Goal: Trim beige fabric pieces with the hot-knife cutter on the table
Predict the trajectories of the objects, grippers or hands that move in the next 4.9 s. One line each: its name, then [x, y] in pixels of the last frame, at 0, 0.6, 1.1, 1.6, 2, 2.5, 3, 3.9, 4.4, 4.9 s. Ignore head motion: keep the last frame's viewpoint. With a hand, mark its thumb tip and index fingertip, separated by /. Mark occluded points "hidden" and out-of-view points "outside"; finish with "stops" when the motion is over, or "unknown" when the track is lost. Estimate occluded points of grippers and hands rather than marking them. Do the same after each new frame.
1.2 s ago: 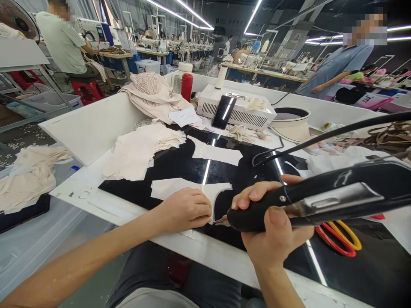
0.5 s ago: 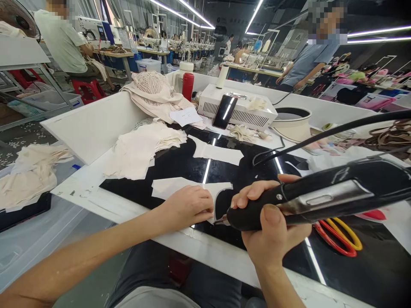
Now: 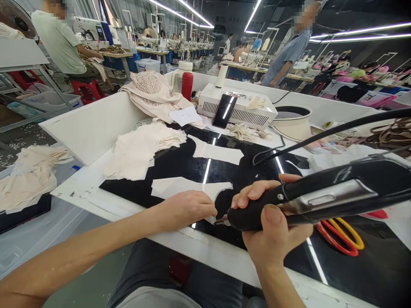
black hot-knife cutter: [320, 196] [316, 197] [317, 195] [315, 191] [314, 191] [316, 193] [316, 193] [316, 194] [315, 197] [321, 174]
beige fabric piece: [189, 189] [188, 189] [189, 188] [188, 188] [188, 188] [189, 189] [189, 188] [189, 189] [189, 193] [188, 206]
left hand: [212, 214]/[214, 220] [208, 223]/[212, 222] [208, 224]/[212, 223] [207, 223]/[212, 223] [207, 224]/[213, 224] [207, 224]/[212, 223] [207, 223]/[212, 224] [207, 224]/[212, 223] [206, 229]/[211, 224] [218, 220]/[225, 216]
right hand: [262, 199]/[282, 179] [263, 198]/[284, 179] [266, 198]/[286, 177] [261, 192]/[280, 175] [257, 192]/[278, 176] [257, 194]/[278, 177] [255, 194]/[278, 177] [258, 194]/[279, 178] [264, 193]/[284, 177] [278, 170]/[301, 161]

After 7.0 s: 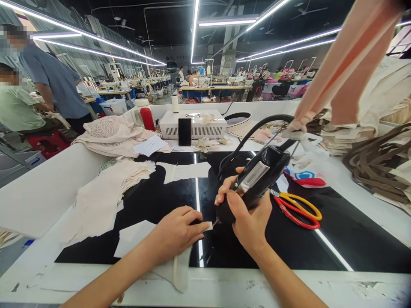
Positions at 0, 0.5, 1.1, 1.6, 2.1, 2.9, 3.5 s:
black hot-knife cutter: [253, 182] [251, 184] [252, 185] [253, 185] [254, 185] [240, 182] [249, 181]
left hand: [203, 234]/[209, 226] [203, 234]/[210, 225] [196, 233]/[205, 233] [186, 231]/[195, 233] [188, 233]/[199, 234] stops
right hand: [223, 188]/[238, 174] [221, 190]/[234, 180] [222, 192]/[236, 178] [223, 193]/[238, 176] [223, 192]/[238, 176] [212, 189]/[226, 175] [220, 188]/[234, 174]

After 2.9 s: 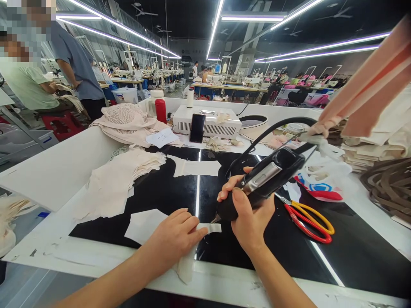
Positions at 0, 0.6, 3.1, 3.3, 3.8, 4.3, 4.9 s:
black hot-knife cutter: [262, 183] [272, 183] [272, 212] [292, 207] [293, 211] [290, 209] [268, 190]
left hand: [196, 227]/[204, 231] [193, 227]/[206, 231] [190, 230]/[197, 232] [185, 231]/[196, 231] [192, 246]/[194, 239] [208, 293]/[210, 240] [209, 300]/[211, 242]
right hand: [231, 186]/[245, 174] [239, 186]/[254, 175] [241, 204]/[262, 190] [240, 205]/[265, 193] [238, 213]/[265, 196] [239, 211]/[262, 193] [227, 194]/[247, 180]

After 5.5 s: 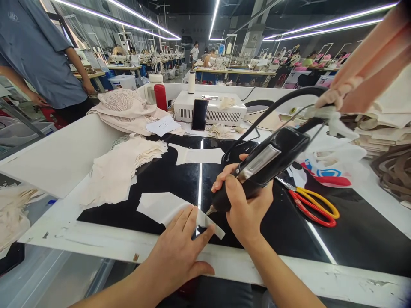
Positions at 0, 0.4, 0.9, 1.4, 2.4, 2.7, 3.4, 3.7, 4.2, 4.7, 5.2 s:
black hot-knife cutter: [260, 169] [252, 166] [258, 174] [258, 168] [250, 162] [298, 180] [298, 192] [300, 192] [303, 195] [301, 193] [299, 194]
beige fabric piece: [177, 212] [177, 211] [180, 213] [181, 213] [185, 216] [185, 213] [180, 226] [179, 225] [172, 227] stops
left hand: [209, 276]/[214, 226] [209, 275]/[214, 226] [205, 257]/[206, 226] [207, 264]/[206, 227] [169, 225]/[191, 220] [172, 224]/[191, 218] [215, 242]/[219, 242] [209, 235]/[216, 235] [210, 237]/[216, 229] [210, 237]/[216, 229] [205, 237]/[212, 229]
right hand: [224, 174]/[240, 170] [218, 172]/[234, 169] [219, 180]/[239, 168] [218, 176]/[238, 162] [219, 169]/[236, 155] [251, 187]/[267, 168] [251, 196]/[268, 177] [252, 198]/[270, 179] [252, 198]/[269, 179] [250, 196]/[267, 178] [247, 197]/[266, 179]

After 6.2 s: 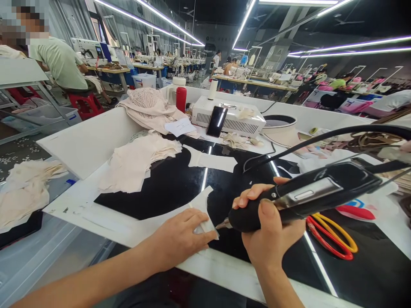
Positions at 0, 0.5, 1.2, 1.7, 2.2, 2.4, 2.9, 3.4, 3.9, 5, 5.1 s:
black hot-knife cutter: [302, 195] [298, 192] [292, 192] [290, 189] [283, 181] [278, 180] [278, 183] [275, 184] [273, 185] [270, 178] [265, 177]
beige fabric piece: [179, 219] [179, 219] [184, 219] [188, 222] [189, 222] [190, 222] [191, 226] [180, 234] stops
left hand: [206, 238]/[215, 235] [206, 242]/[215, 235] [206, 252]/[214, 232] [203, 239]/[210, 226] [204, 241]/[211, 227] [204, 240]/[210, 226] [204, 230]/[207, 221] [192, 204]/[207, 210] [188, 205]/[201, 213] [178, 214]/[201, 218] [180, 214]/[202, 218]
right hand: [258, 195]/[275, 182] [255, 190]/[274, 178] [248, 190]/[267, 179] [248, 188]/[268, 177] [243, 181]/[262, 172] [241, 178]/[262, 169] [241, 183]/[260, 173] [238, 184]/[257, 173] [235, 185]/[255, 177] [233, 180]/[253, 169] [231, 179]/[252, 167]

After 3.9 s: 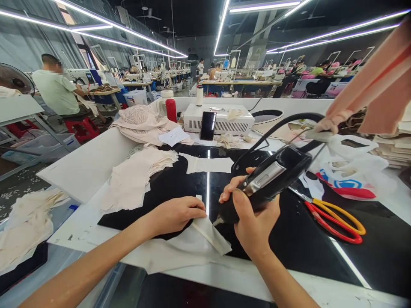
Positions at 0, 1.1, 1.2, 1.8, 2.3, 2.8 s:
black hot-knife cutter: [265, 181] [260, 176] [256, 175] [247, 170] [243, 167] [237, 165]
left hand: [192, 213]/[207, 219] [184, 224]/[207, 225] stops
right hand: [230, 188]/[248, 176] [227, 182]/[245, 168] [225, 181]/[243, 167] [221, 175]/[235, 164] [217, 172]/[232, 161] [214, 169]/[227, 163]

